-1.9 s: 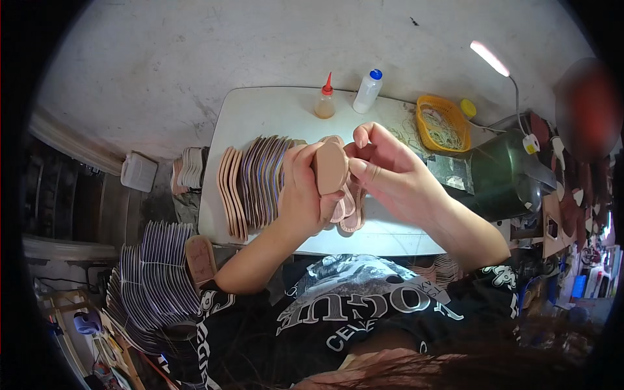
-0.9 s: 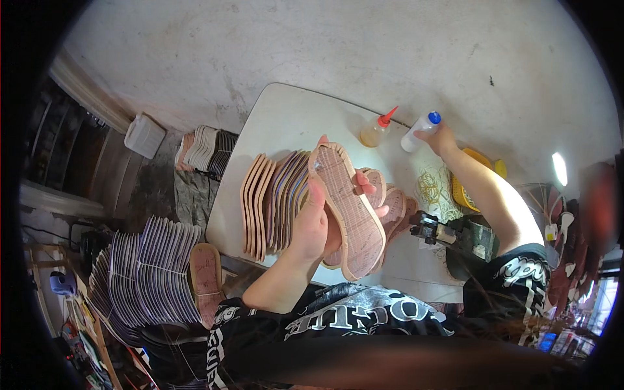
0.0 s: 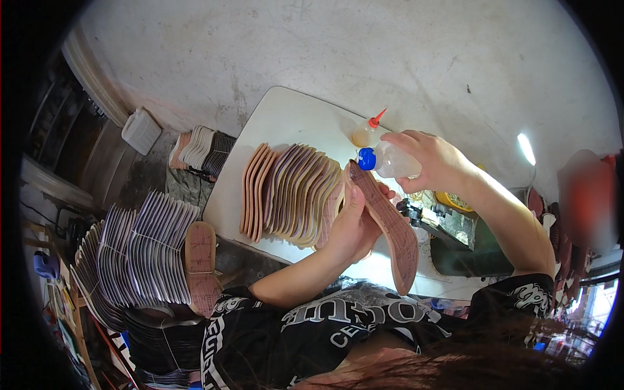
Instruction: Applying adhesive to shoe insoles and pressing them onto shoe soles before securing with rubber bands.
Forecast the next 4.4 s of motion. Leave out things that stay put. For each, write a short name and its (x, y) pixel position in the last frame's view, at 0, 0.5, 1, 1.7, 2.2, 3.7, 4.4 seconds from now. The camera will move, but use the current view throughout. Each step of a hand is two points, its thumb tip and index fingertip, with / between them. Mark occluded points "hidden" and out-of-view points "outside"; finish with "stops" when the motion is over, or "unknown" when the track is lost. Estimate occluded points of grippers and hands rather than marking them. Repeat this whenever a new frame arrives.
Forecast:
white bottle with blue cap: (390, 160) (398, 159) (399, 157) (429, 134) (402, 142) (400, 132) (400, 132)
pink insole with beige edging: (390, 222) (399, 221) (402, 219) (380, 222) (365, 213) (359, 283) (373, 262)
left hand: (353, 186)/(373, 177) (364, 186)/(385, 176) (368, 183)/(386, 174) (341, 175)/(373, 170) (332, 169)/(369, 166) (374, 250)/(394, 273) (346, 233)/(370, 227)
right hand: (404, 182)/(384, 138) (417, 181)/(395, 141) (419, 180)/(397, 139) (420, 136)/(432, 112) (401, 144)/(410, 135) (402, 278)/(394, 286) (395, 279)/(381, 265)

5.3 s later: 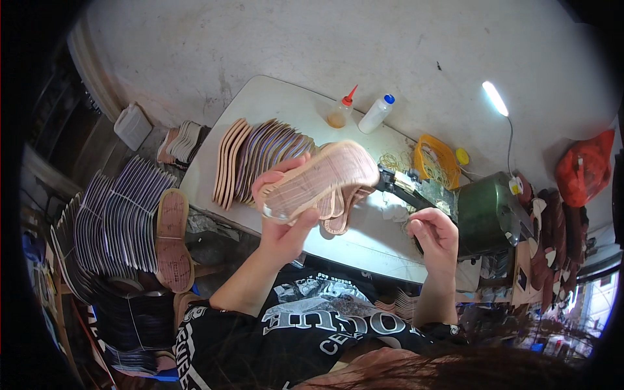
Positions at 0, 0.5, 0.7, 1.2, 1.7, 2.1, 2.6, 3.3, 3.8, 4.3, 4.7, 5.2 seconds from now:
pink insole with beige edging: (320, 179) (337, 173) (338, 173) (342, 171) (342, 169) (342, 169) (338, 167) (344, 167) stops
left hand: (318, 213)/(287, 170) (361, 198)/(324, 169) (367, 203)/(333, 171) (375, 209)/(339, 196) (368, 201)/(335, 198) (367, 200)/(337, 195) (368, 200)/(336, 191) (363, 198)/(337, 192) (359, 199)/(343, 196) (359, 195)/(343, 191) (361, 197)/(347, 190) (361, 197)/(348, 189)
right hand: (410, 227)/(412, 221) (343, 230)/(348, 216) (345, 226)/(349, 215) (352, 223)/(357, 215) (348, 222)/(354, 215) (347, 232)/(352, 218) (344, 225)/(350, 213) (344, 218)/(350, 208) (344, 217)/(353, 157) (348, 217)/(365, 145) (345, 212)/(354, 154) (346, 210)/(354, 153)

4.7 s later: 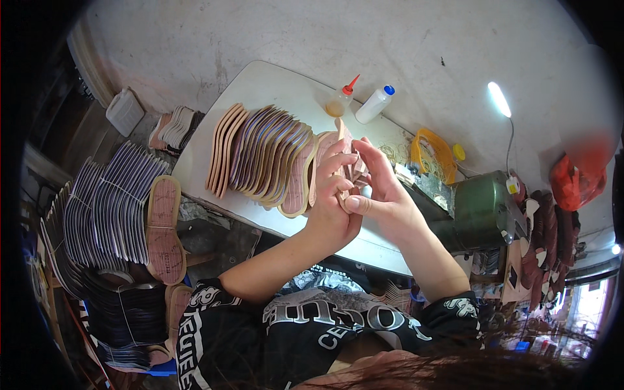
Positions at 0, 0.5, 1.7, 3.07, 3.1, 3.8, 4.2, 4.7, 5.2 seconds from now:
pink insole with beige edging: (345, 164) (346, 161) (338, 164) (324, 187) (326, 186) (314, 135) (339, 154) stops
pink insole with yellow-beige edging: (297, 180) (297, 180) (297, 180) (297, 180) (297, 180) (297, 180) (297, 180) (297, 180) (305, 150)
left hand: (363, 189)/(352, 181) (363, 189)/(353, 180) (359, 191)/(349, 185) (336, 197)/(290, 131) (335, 197)/(287, 131) (306, 155)/(280, 138) (298, 194)/(301, 167) (272, 208)/(274, 194) (286, 180)/(285, 178)
right hand: (349, 204)/(356, 145) (350, 202)/(358, 143) (345, 204)/(342, 154) (443, 225)/(436, 240) (438, 225)/(431, 239) (407, 228)/(400, 240) (400, 249)/(395, 240) (393, 247)/(390, 241) (394, 260)/(393, 254)

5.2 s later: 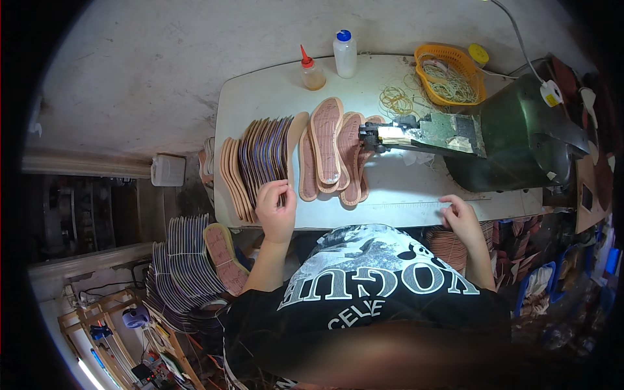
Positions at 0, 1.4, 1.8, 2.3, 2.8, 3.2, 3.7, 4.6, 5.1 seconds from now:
pink insole with yellow-beige edging: (293, 151) (356, 88) (332, 116) (325, 151) (352, 155) (355, 169) (351, 158) (377, 147) (373, 132)
left hand: (289, 189)/(286, 190) (355, 182)/(341, 165) (311, 97)/(314, 85) (298, 120)/(315, 114) (334, 131)/(339, 116) (345, 141)/(360, 131) (352, 147)/(351, 128) (369, 111)/(365, 105) (379, 93)/(353, 68)
right hand: (439, 212)/(438, 206) (379, 130)/(378, 94) (364, 188)/(357, 185) (404, 182)/(398, 170) (390, 170)/(390, 186) (369, 169)/(354, 174) (368, 163)/(365, 178) (402, 168)/(391, 171) (388, 158)/(373, 161)

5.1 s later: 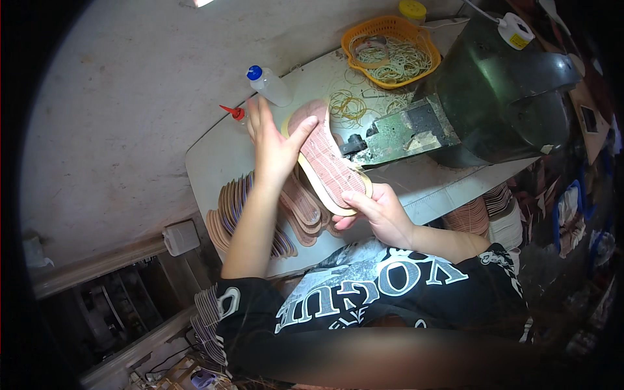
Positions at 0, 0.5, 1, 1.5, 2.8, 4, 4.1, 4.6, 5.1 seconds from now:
pink insole with yellow-beige edging: (327, 161) (322, 170) (316, 172) (306, 187) (338, 216) (321, 160) (321, 159) (321, 159) (307, 165)
left hand: (312, 120)/(278, 102) (327, 170)/(311, 149) (324, 168)/(315, 155) (328, 170)/(313, 168) (327, 155)/(335, 173) (327, 162)/(325, 140) (327, 158)/(324, 142) (326, 147)/(329, 134) (313, 156)/(306, 152)
right hand: (345, 194)/(333, 201) (338, 182)/(321, 182) (338, 176)/(320, 181) (342, 167)/(324, 178) (339, 171)/(331, 174) (337, 185)/(328, 186) (325, 208)/(320, 211) (331, 174)/(316, 185) (334, 165)/(319, 177)

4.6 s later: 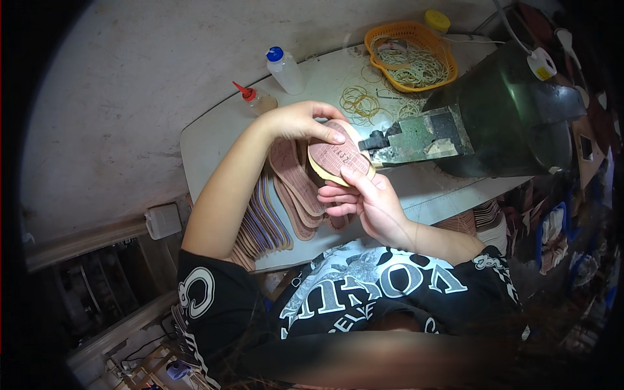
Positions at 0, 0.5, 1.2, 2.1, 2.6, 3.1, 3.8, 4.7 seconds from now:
pink insole with yellow-beige edging: (336, 151) (322, 156) (354, 197) (316, 184) (288, 222) (291, 184) hidden hidden
pink insole with yellow edging: hidden hidden hidden hidden hidden (270, 190) (296, 200) (334, 211)
left hand: (344, 140)/(345, 128) (330, 148)/(321, 143) (350, 168)/(342, 188) (297, 154)/(308, 143) (294, 271)/(287, 200) (292, 227)/(280, 224) (326, 256)/(304, 251) (327, 189)/(327, 171)
right hand: (349, 167)/(330, 178) (354, 159)/(333, 170) (355, 190)/(344, 186) (346, 224)/(338, 231) (336, 245)/(334, 239) (334, 226)/(332, 220) (310, 235)/(299, 215) (353, 224)/(350, 222)

